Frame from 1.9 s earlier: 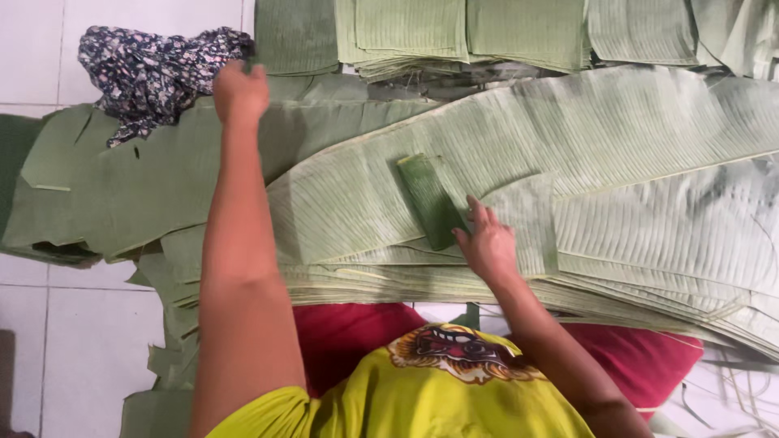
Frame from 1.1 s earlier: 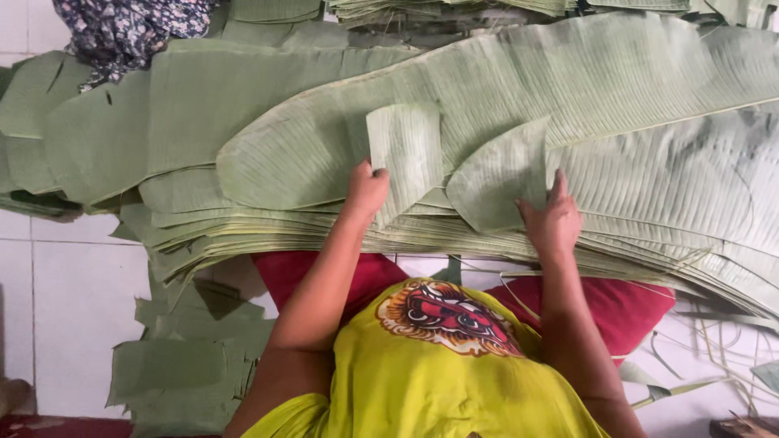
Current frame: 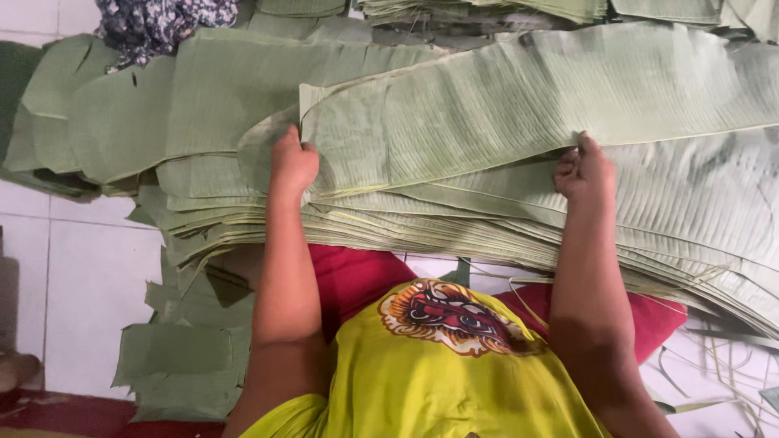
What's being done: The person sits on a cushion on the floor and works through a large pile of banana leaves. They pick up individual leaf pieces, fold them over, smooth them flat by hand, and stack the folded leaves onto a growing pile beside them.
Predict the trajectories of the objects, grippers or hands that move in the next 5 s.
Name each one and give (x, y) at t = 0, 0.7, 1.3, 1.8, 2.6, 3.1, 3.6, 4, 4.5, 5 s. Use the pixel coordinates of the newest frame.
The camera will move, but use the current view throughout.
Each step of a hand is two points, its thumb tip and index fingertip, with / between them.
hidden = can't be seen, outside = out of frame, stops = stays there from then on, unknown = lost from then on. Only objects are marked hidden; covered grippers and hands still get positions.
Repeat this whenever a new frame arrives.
small banana leaf piece: (314, 102) (438, 138) (389, 152) (389, 152) (389, 152) (385, 155) (356, 103) stops
rounded banana leaf tip piece: (344, 140) (458, 177) (371, 190) (371, 190) (396, 183) (418, 177) (366, 154) stops
long pale banana leaf: (542, 103) (623, 146) (612, 128) (617, 116) (655, 168) (630, 159) (573, 148) (601, 121) (628, 128) (634, 161)
left hand: (309, 141)/(300, 126) (424, 175)/(418, 160) (458, 186)/(476, 171) (439, 193)/(448, 171) (446, 184)/(444, 152) (415, 207)/(427, 187) (393, 178)/(372, 134) (475, 193)/(489, 171) (478, 196)/(482, 163) (467, 183)/(470, 165)
right hand: (593, 125)/(583, 134) (576, 221)/(571, 222) (561, 208)/(554, 209) (542, 200)/(540, 191) (703, 281)/(703, 272) (633, 235)/(632, 227) (512, 232)/(504, 248) (519, 219)/(507, 221) (556, 235)/(550, 230) (609, 273)/(607, 268)

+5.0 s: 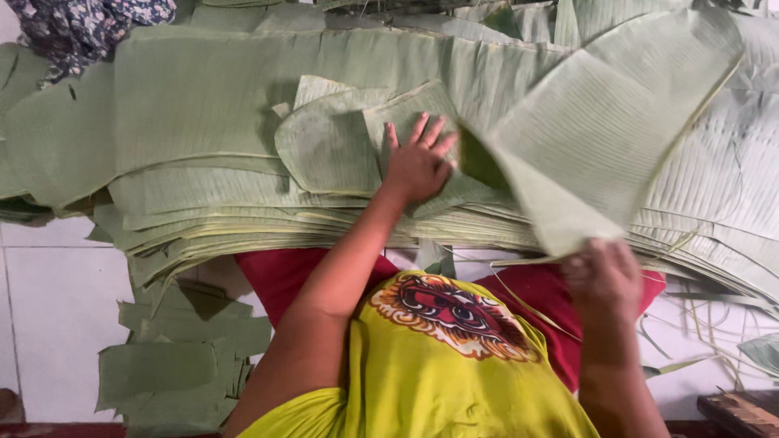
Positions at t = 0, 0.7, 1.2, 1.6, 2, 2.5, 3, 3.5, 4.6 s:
long pale banana leaf: (602, 128) (535, 100) (525, 99) (552, 94) (600, 151) (519, 123) (508, 109) (587, 133) (482, 126)
left hand: (444, 165)/(446, 146) (454, 172)/(463, 145) (454, 173)/(464, 146) (456, 171)/(463, 143) (460, 173)/(456, 139) (413, 103)/(396, 75) (460, 166)/(470, 141) (458, 166)/(466, 136) (468, 163)/(472, 142)
right hand: (590, 242)/(588, 237) (487, 206)/(475, 201) (540, 161)/(533, 158) (540, 173)/(537, 173) (591, 242)/(589, 251) (469, 202)/(467, 208) (536, 153)/(528, 151) (541, 192)/(538, 187) (465, 206)/(459, 212)

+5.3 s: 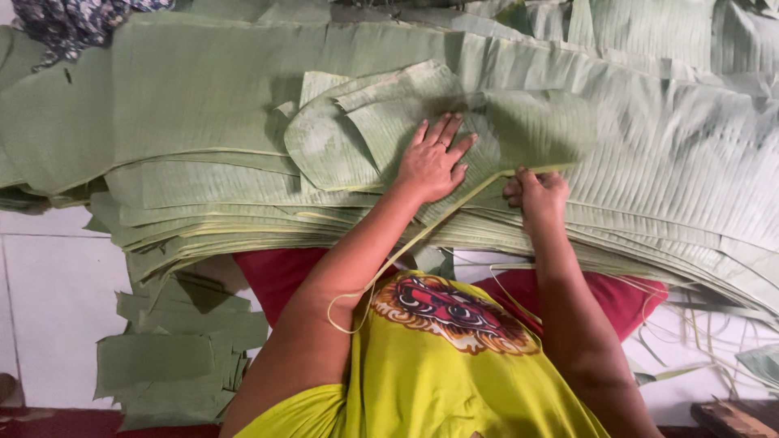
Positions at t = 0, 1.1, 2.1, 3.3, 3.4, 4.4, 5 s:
small banana leaf piece: (319, 84) (319, 84) (331, 117) (433, 123) (432, 122) (718, 57) outside
rounded banana leaf tip piece: (321, 146) (321, 146) (338, 128) (442, 133) (440, 132) (724, 64) outside
long pale banana leaf: (529, 131) (516, 125) (334, 112) (435, 124) (434, 123) (712, 68) outside
thin leaf rib strip: (426, 231) (486, 210) (564, 191) hidden hidden hidden hidden
left hand: (463, 168)/(473, 135) (476, 135)/(482, 133) (312, 125)/(285, 104) (406, 122)/(407, 113) (407, 123)/(408, 113) (431, 182)/(426, 161) (403, 216)/(399, 194)
right hand: (523, 167)/(521, 170) (483, 220)/(473, 220) (545, 202)/(538, 201) unknown

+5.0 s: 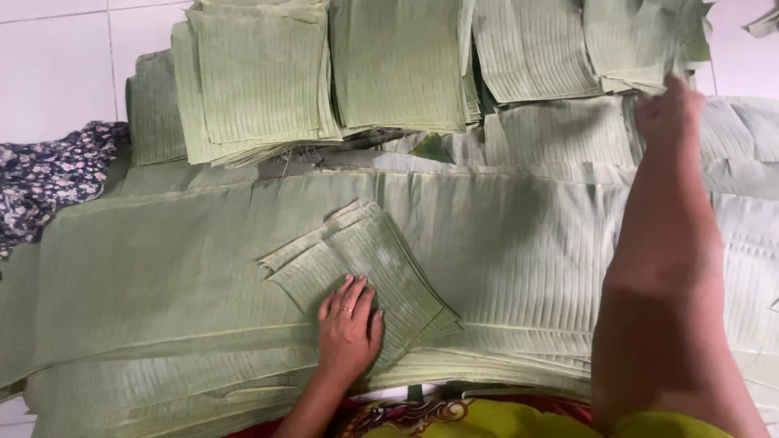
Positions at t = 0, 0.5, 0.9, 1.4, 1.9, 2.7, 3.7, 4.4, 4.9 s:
small banana leaf piece: (639, 43) (609, 39) (609, 39) (609, 39) (609, 39) (609, 39) hidden hidden hidden
rounded banana leaf tip piece: (643, 46) (612, 41) (612, 41) (612, 41) (612, 41) (612, 41) hidden hidden hidden
stack of square banana leaf pieces: (363, 280) (363, 280) (364, 259) (238, 240) (105, 80) (176, 133) stops
long green banana leaf: (475, 249) (475, 249) (475, 249) (475, 249) (475, 249) (475, 249) (501, 266) (544, 220) (555, 215)
left hand: (378, 311)/(371, 289) (325, 293)/(303, 288) (362, 260)/(344, 244) (237, 248)/(233, 240) (104, 79)/(96, 58) (354, 220)/(351, 200) (391, 281)/(412, 250) (453, 256)/(450, 248) (446, 251)/(455, 234)
right hand: (667, 56)/(675, 55) (471, 228)/(468, 216) (430, 246)/(445, 232) (455, 244)/(457, 224) (477, 254)/(482, 228) (477, 255)/(481, 230) unknown

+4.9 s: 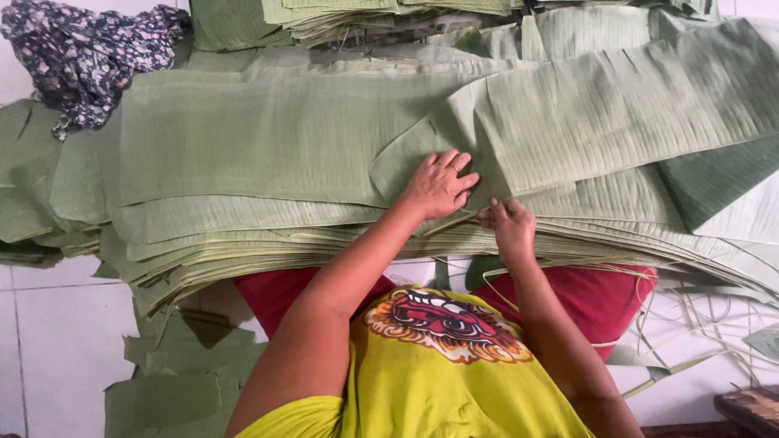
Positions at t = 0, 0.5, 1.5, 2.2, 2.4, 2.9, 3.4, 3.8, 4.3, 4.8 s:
long green banana leaf: (590, 116) (674, 145) (577, 119) (602, 120) (645, 133) (569, 126) (572, 129) (581, 130) (688, 155) (554, 132)
left hand: (464, 194)/(474, 178) (472, 192)/(479, 169) (459, 180)/(465, 151) (470, 197)/(481, 172) (469, 184)/(474, 142) (457, 166)/(467, 141) (458, 182)/(473, 157) (466, 195)/(481, 179) (474, 192)/(486, 166) (425, 131)/(415, 98)
right hand: (493, 200)/(489, 203) (647, 240)/(638, 237) (555, 289)/(557, 288) (555, 195)/(550, 197) (607, 228)/(602, 230) (407, 237)/(408, 253) (581, 252)/(577, 243) (527, 193)/(525, 201) (702, 248)/(693, 259) (418, 233)/(417, 239)

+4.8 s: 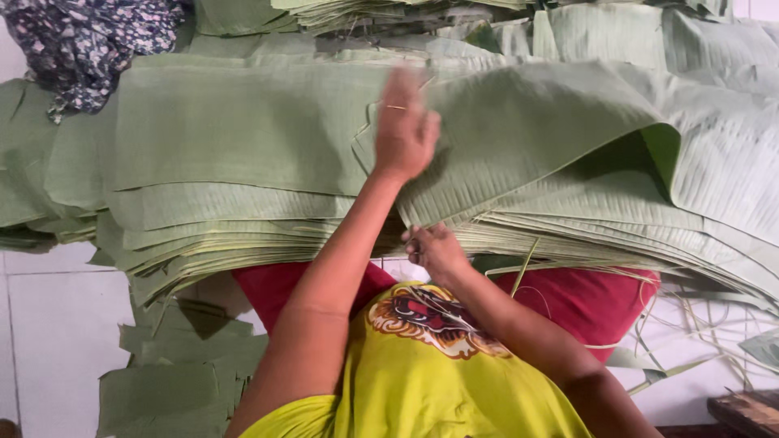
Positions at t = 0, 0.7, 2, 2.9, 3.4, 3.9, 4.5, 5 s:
long green banana leaf: (560, 128) (578, 127) (588, 163) (598, 174) (614, 213) (633, 184) (519, 137) (518, 133)
left hand: (429, 123)/(420, 89) (453, 170)/(464, 143) (437, 118)/(434, 84) (448, 162)/(460, 136) (458, 178)/(472, 147) (451, 151)/(445, 119) (344, 83)/(341, 63) (449, 170)/(458, 141)
right hand: (418, 226)/(417, 233) (557, 304)/(552, 291) (418, 211)/(417, 216) (495, 337)/(492, 338) (548, 274)/(526, 275) (693, 200)/(688, 187) (503, 192)/(498, 193) (447, 236)/(437, 240)

